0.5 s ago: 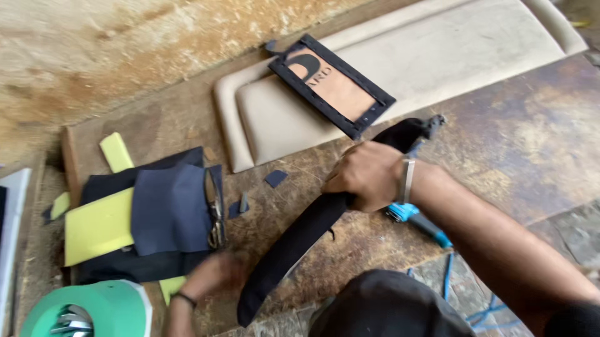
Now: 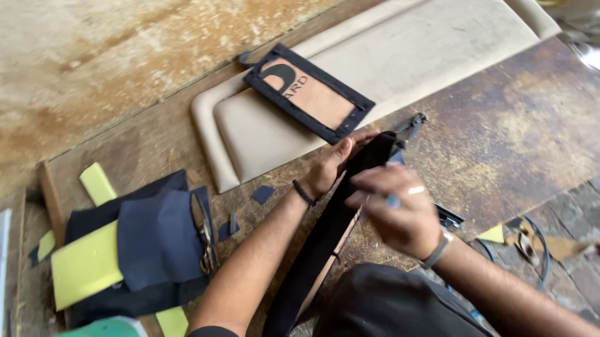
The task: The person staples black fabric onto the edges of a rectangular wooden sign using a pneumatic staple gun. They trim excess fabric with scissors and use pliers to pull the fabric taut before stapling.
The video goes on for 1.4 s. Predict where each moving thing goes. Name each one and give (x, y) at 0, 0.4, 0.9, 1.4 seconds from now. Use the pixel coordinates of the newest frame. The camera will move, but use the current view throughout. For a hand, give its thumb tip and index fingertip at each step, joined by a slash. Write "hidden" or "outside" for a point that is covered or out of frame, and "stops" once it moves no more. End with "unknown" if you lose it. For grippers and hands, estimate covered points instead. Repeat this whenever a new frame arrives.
long black fabric-covered board: (326, 234) (344, 220) stops
left hand: (348, 139)/(376, 133) (388, 134)/(401, 139) (399, 142)/(403, 152) (408, 129)/(414, 118)
right hand: (368, 204)/(358, 202) (402, 151)/(396, 162) (411, 147)/(406, 161) (401, 150)/(392, 156)

